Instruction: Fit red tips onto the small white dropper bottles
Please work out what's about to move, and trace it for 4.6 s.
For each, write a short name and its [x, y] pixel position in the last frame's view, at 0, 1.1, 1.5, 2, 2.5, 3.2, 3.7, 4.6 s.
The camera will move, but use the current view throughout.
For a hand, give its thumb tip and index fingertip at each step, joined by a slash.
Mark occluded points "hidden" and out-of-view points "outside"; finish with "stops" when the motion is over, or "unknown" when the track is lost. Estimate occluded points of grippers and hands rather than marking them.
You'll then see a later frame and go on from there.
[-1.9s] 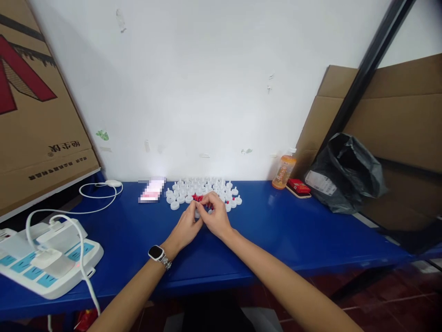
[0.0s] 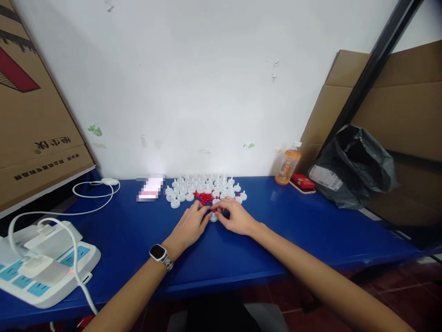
white dropper cap: hidden hidden hidden hidden hidden [189, 198] [187, 204] [196, 208]
left hand: [211, 214]/[213, 211] [198, 212]/[198, 212] [199, 208]/[199, 209] [194, 207]/[194, 207] [201, 206]/[198, 208] [198, 204]/[194, 200] [191, 207]/[192, 207] [200, 213]/[202, 201]
right hand: [218, 214]/[211, 212] [214, 190]/[214, 185] [214, 189]/[215, 185] [204, 193]/[205, 195] [218, 196]/[218, 196] [204, 184]/[205, 186] [200, 206]/[201, 206] [198, 200]/[198, 203]

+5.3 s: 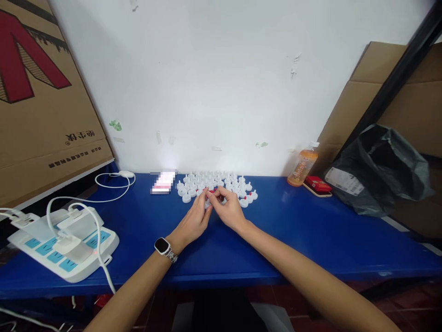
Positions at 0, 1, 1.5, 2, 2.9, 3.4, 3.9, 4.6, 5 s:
white dropper cap: hidden [200, 192] [200, 195] [196, 193] [191, 203] [207, 195] [210, 195] [204, 199] [204, 204]
left hand: [212, 207]/[211, 189] [191, 187]/[193, 187] [193, 191]/[196, 189] [203, 197]/[201, 189] [197, 206]/[197, 209] [213, 197]/[209, 200] [215, 195]/[214, 197] [211, 199]/[207, 201] [210, 201]/[212, 202]
right hand: [210, 193]/[215, 203] [211, 189]/[212, 191] [202, 187]/[202, 191] [198, 187]/[199, 189] [200, 183]/[200, 184] [215, 186]/[214, 190] [212, 185]/[215, 189] [220, 185]/[219, 186] [217, 184]/[218, 188]

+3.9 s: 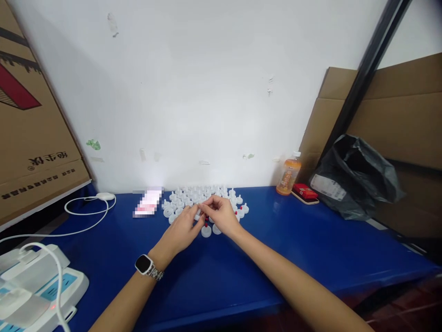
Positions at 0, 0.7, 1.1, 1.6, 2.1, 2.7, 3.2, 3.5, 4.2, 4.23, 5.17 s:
white dropper cap: [199, 215] [193, 219] [193, 225] [193, 233] stops
white dropper cap: hidden hidden hidden [199, 203] [185, 208] [186, 213] [188, 215] [188, 215] [189, 214] [189, 214] [205, 203]
left hand: [204, 215]/[203, 216] [200, 219]/[196, 221] [199, 222]/[202, 222] [196, 218]/[195, 218] [191, 211]/[190, 205] [190, 217]/[190, 211] [191, 221]/[194, 213] [193, 219]/[194, 214] [197, 215]/[196, 212] [197, 214]/[196, 211] [197, 224]/[193, 227]
right hand: [199, 204]/[204, 208] [210, 202]/[209, 202] [206, 201]/[208, 205] [199, 200]/[201, 200] [194, 197]/[196, 204] [206, 205]/[205, 205] [202, 214]/[202, 211] [197, 215]/[196, 214] [195, 209]/[196, 211] [195, 209]/[195, 211] [207, 198]/[206, 199]

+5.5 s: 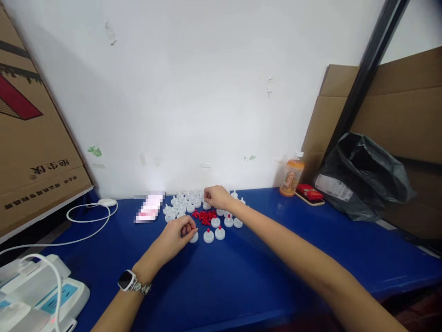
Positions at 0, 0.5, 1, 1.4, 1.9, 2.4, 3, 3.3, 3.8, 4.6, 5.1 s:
white dropper cap: [209, 236] [209, 236] [209, 236] [204, 234] [197, 234] stops
white dropper cap: [193, 237] [189, 227] hidden hidden hidden hidden hidden hidden hidden hidden hidden
white dropper cap: [207, 205] [216, 201] [219, 201] [219, 201] hidden hidden hidden hidden hidden hidden hidden
white dropper cap: hidden hidden hidden hidden [218, 202] [197, 211] [190, 220] [189, 221] [196, 224] [197, 223] [201, 205]
left hand: [198, 229]/[195, 232] [191, 222]/[192, 224] [212, 221]/[210, 221] [209, 225]/[207, 231] [199, 221]/[198, 218] [202, 215]/[203, 204] [197, 223]/[197, 216] [196, 224]/[197, 216] [201, 226]/[202, 217] [204, 224]/[204, 217] [200, 225]/[197, 209]
right hand: [208, 199]/[206, 200] [218, 198]/[216, 199] [233, 197]/[232, 199] [227, 211]/[227, 211] [221, 207]/[220, 204] [203, 205]/[201, 206] [209, 224]/[212, 222] [210, 219]/[212, 221] [206, 209]/[208, 208] [203, 213]/[205, 217] [206, 199]/[208, 198]

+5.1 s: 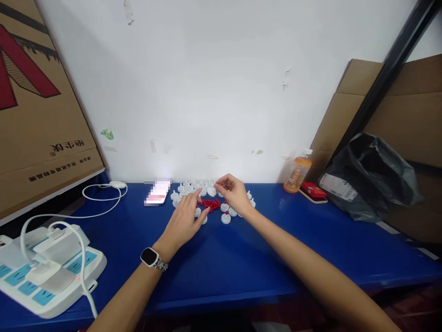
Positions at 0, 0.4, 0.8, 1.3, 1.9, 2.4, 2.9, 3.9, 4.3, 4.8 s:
white dropper cap: hidden hidden [202, 191] [197, 203] [198, 209] [206, 213] [209, 212] [217, 221] [220, 216] [220, 216]
left hand: [208, 210]/[206, 195] [205, 216]/[203, 221] [198, 207]/[197, 213] [201, 206]/[202, 203] [204, 208]/[205, 208] [210, 215]/[211, 207] [213, 216]/[214, 206] [208, 217]/[208, 214] [209, 219]/[214, 209] [211, 218]/[220, 210]
right hand: [215, 187]/[217, 186] [214, 191]/[212, 192] [203, 186]/[204, 188] [206, 198]/[205, 202] [212, 208]/[214, 210] [211, 204]/[213, 204] [212, 201]/[213, 204] [217, 214]/[218, 216] [224, 216]/[222, 208] [219, 212]/[219, 212]

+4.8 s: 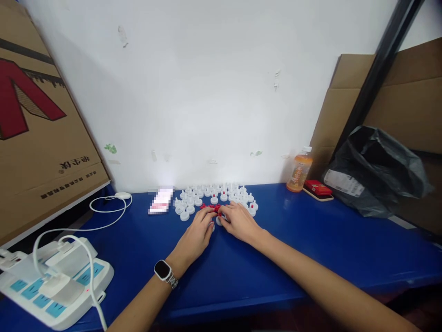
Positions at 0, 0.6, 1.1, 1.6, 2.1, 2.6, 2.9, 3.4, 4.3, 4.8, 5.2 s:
white dropper cap: [213, 221] [221, 217] [214, 224] [214, 224] [214, 224] [214, 224] [214, 224] [214, 224] [214, 224] [214, 224] hidden
white dropper cap: hidden hidden hidden hidden hidden hidden [197, 202] [197, 211] [198, 219] [201, 216] [199, 216]
left hand: [212, 223]/[220, 214] [220, 222]/[226, 211] [192, 223]/[193, 224] [207, 226]/[208, 229] [215, 223]/[216, 222] [205, 217]/[207, 217] [197, 215]/[197, 218] [202, 215]/[201, 205] [203, 221]/[202, 220] [207, 218]/[206, 217] [206, 217]/[205, 214]
right hand: [220, 216]/[220, 217] [228, 209]/[228, 207] [198, 197]/[200, 195] [228, 236]/[227, 238] [225, 220]/[225, 221] [215, 196]/[213, 198] [198, 198]/[199, 197] [199, 201]/[200, 205] [205, 198]/[205, 198] [202, 201]/[203, 204] [201, 204]/[203, 210]

